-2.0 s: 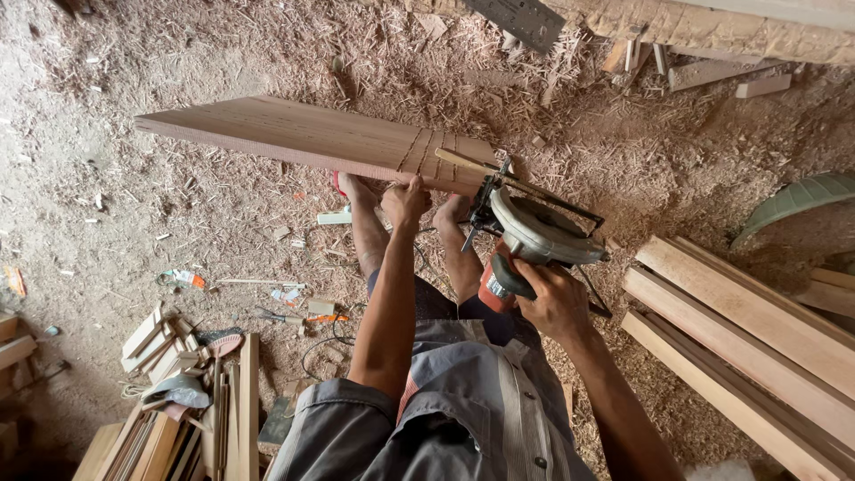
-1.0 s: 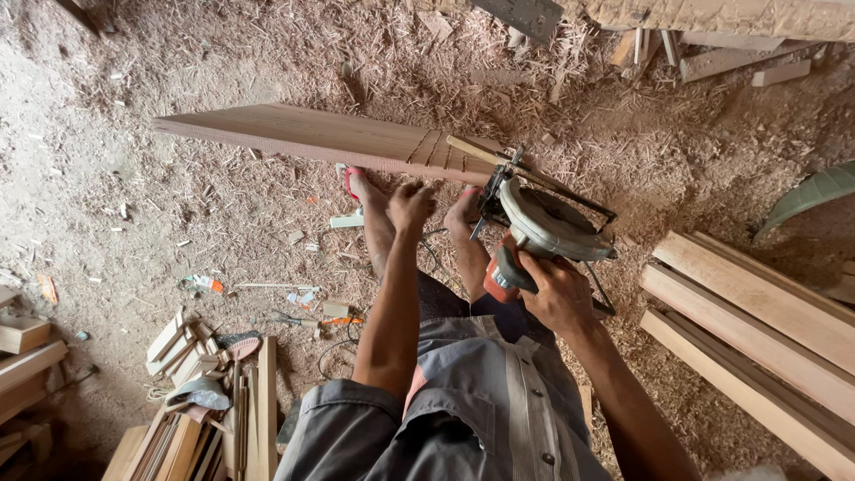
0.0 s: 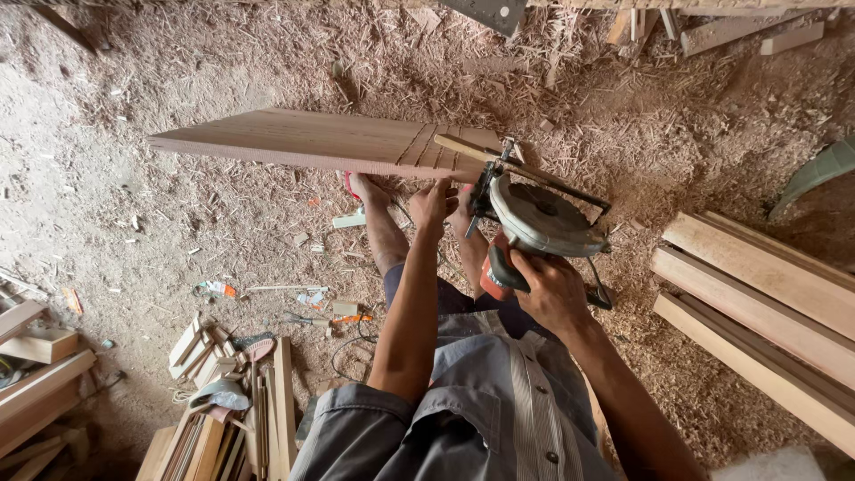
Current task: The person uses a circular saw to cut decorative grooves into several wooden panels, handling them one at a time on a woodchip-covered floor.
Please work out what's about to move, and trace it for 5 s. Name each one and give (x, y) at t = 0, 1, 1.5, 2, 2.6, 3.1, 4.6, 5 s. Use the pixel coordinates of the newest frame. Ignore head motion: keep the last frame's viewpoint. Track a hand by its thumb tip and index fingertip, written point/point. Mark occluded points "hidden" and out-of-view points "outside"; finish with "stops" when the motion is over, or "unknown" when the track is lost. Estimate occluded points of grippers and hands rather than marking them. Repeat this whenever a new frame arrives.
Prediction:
circular saw with guide fence: (534, 227) (532, 225) (523, 220) (507, 215) (465, 207) (447, 210) (303, 189) (252, 180)
grooved wooden panel: (331, 143) (349, 143) stops
left hand: (444, 181)/(448, 186) (480, 213)/(461, 186) (468, 212)/(457, 186) (454, 215)/(412, 182) (418, 204)/(391, 181) (402, 204)/(370, 178) (269, 185)/(268, 162) (224, 179)/(224, 156)
right hand: (520, 284)/(514, 250) (513, 287)/(519, 258) (523, 280)/(519, 258) (499, 270)/(500, 250) (441, 277)/(462, 248) (420, 280)/(441, 246) (289, 245)/(281, 224) (230, 234)/(224, 214)

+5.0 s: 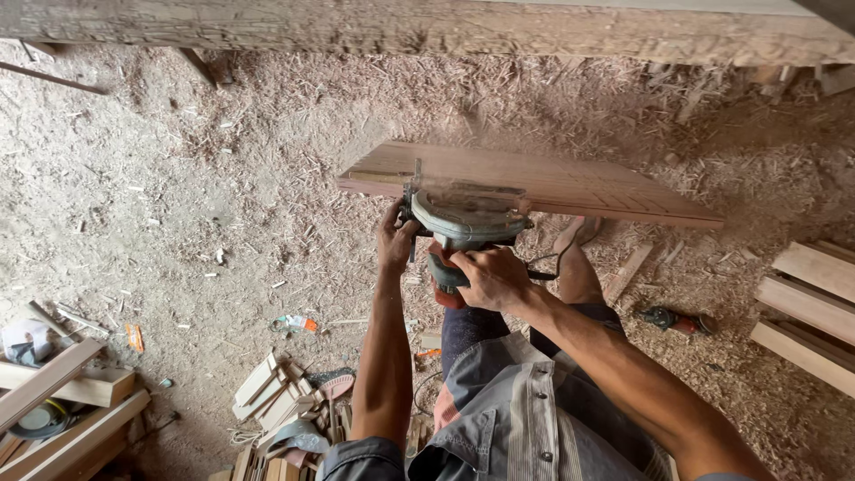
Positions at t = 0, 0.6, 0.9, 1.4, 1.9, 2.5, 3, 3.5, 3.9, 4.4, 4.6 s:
circular saw with guide fence: (462, 224) (392, 217) (370, 216) (341, 216) (446, 231) (628, 293) outside outside outside (229, 474) (265, 410)
grooved wooden panel: (521, 180) (521, 180) (521, 180) (521, 180) (521, 180) (508, 185) (553, 204) (553, 201) (531, 206) (498, 248) (495, 262)
left hand: (415, 222)/(408, 198) (350, 210)/(345, 188) (329, 206)/(326, 188) (299, 202)/(296, 187) (361, 213)/(324, 191) (397, 194)/(387, 174) (401, 196)/(391, 174) (390, 186)/(387, 160) (385, 193)/(381, 174) (379, 265)/(371, 243) (381, 273)/(382, 247)
right hand: (461, 283)/(456, 262) (387, 271)/(382, 251) (340, 281)/(353, 252) (306, 277)/(315, 253) (435, 282)/(426, 257) (569, 332)/(596, 308) outside outside outside (197, 466)/(209, 477) (229, 398)/(248, 406)

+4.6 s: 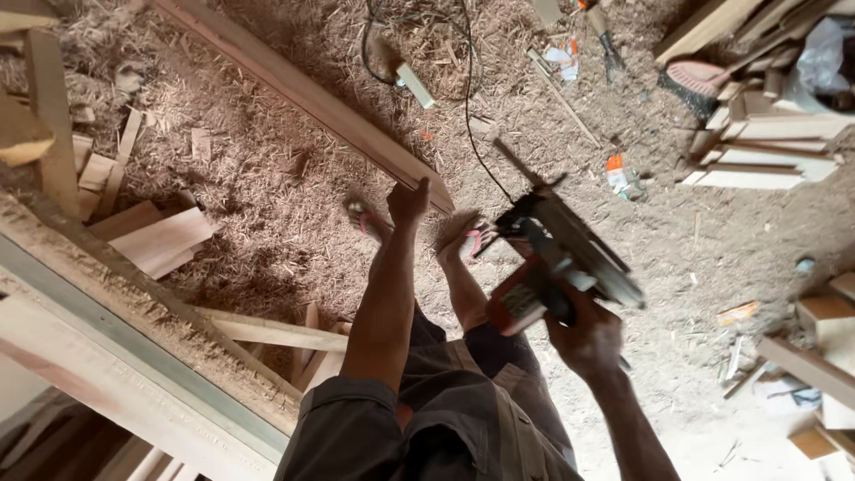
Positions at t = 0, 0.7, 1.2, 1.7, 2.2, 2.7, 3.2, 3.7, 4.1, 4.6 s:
circular saw with guide fence: (564, 257) (459, 254) (452, 253) (430, 244) (405, 222) (384, 212) (346, 190) (294, 147) (252, 116) (220, 95)
left hand: (427, 177)/(412, 187) (417, 233)/(408, 200) (407, 231)/(403, 201) (390, 218)/(385, 191) (362, 201)/(361, 171) (345, 189)/(345, 160) (304, 166)/(310, 138) (254, 127)/(258, 99) (214, 93)/(218, 65) (181, 74)/(168, 37)
right hand: (552, 303)/(556, 281) (443, 307)/(442, 273) (428, 302)/(436, 276) (407, 288)/(416, 267) (388, 264)/(387, 244) (361, 249)/(363, 233) (302, 227)/(319, 206) (233, 185)/(253, 153) (200, 148)/(206, 118) (169, 124)/(169, 97)

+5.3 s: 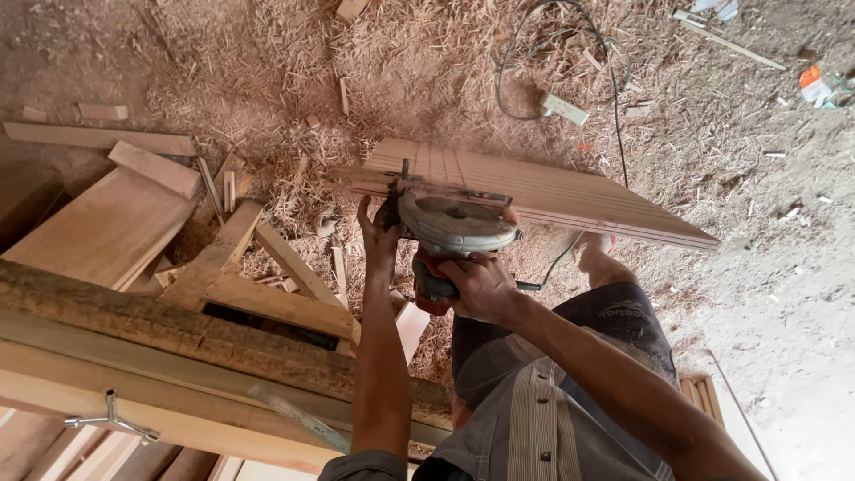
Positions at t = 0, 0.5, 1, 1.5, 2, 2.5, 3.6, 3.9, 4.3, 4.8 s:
circular saw with guide fence: (452, 232) (421, 227) (402, 225) (386, 219) (353, 221) (442, 236) outside outside outside outside
grooved wooden panel: (528, 190) (528, 190) (528, 190) (528, 190) (528, 190) (528, 190) (507, 197) (525, 204) (561, 211) (514, 254)
left hand: (401, 224)/(371, 197) (369, 222)/(363, 195) (352, 219)/(343, 193) (335, 216)/(328, 191) (306, 207)/(300, 187) (339, 199)/(339, 189) (515, 206)/(510, 210) (601, 228)/(572, 234) (586, 247)/(576, 255) (573, 295)/(560, 307)
right hand: (442, 287)/(438, 266) (414, 286)/(405, 263) (391, 281)/(385, 257) (373, 285)/(365, 254) (335, 279)/(326, 251) (453, 301)/(451, 264) outside outside outside outside

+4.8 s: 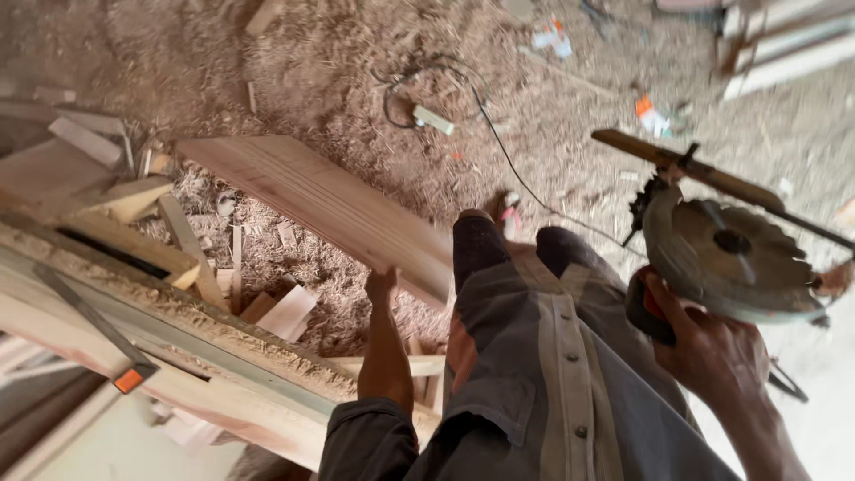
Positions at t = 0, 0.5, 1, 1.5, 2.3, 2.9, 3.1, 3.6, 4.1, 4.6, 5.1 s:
circular saw with guide fence: (721, 261) (640, 162) (505, 48) outside outside outside outside outside outside outside outside
grooved wooden panel: (327, 214) (332, 222) (326, 221) (225, 191) (163, 96) (190, 139) (176, 119) (168, 140) (203, 153) (207, 162) (219, 167)
left hand: (396, 264)/(390, 277) (380, 259)/(368, 271) (312, 204)/(308, 216) (241, 209)/(252, 230) (254, 191)/(266, 217) (253, 253)/(260, 257) (240, 246)/(244, 250) (213, 270)/(234, 270) (178, 218)/(239, 232) outside/(99, 22) outside/(87, 62)
right hand: (671, 327)/(647, 280) (617, 250)/(595, 196) (507, 144)/(476, 105) (454, 64)/(418, 10) outside outside outside outside outside outside outside

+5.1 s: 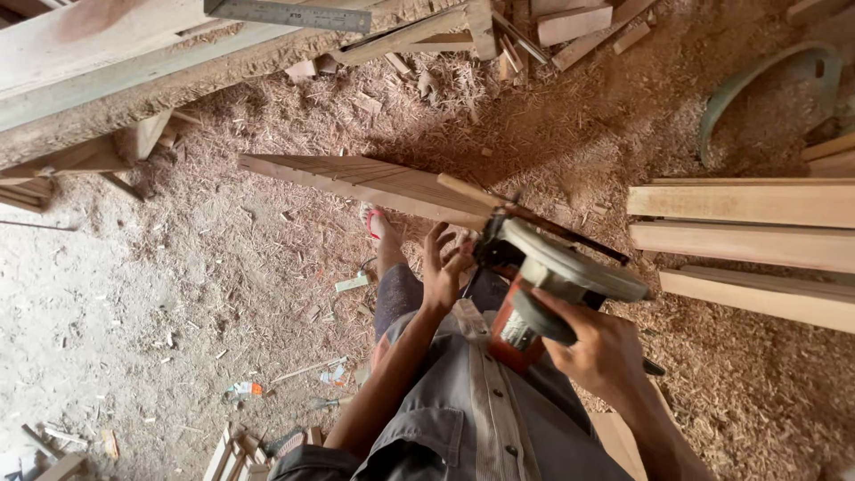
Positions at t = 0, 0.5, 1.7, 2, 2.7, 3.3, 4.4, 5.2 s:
circular saw with guide fence: (554, 274) (526, 261) (467, 250) (447, 247) (425, 242) (411, 236) (407, 237) (379, 212)
left hand: (467, 253)/(443, 220) (463, 255)/(444, 219) (411, 241)/(390, 207) (397, 237)/(385, 211) (371, 232)/(345, 201) (366, 224)/(336, 194) (355, 226)/(349, 197) (333, 206)/(329, 186)
right hand: (549, 324)/(545, 288) (520, 341)/(512, 296) (457, 316)/(455, 287) (432, 312)/(434, 287) (405, 314)/(404, 279) (374, 305)/(390, 270) (398, 294)/(399, 260) (364, 264)/(364, 237)

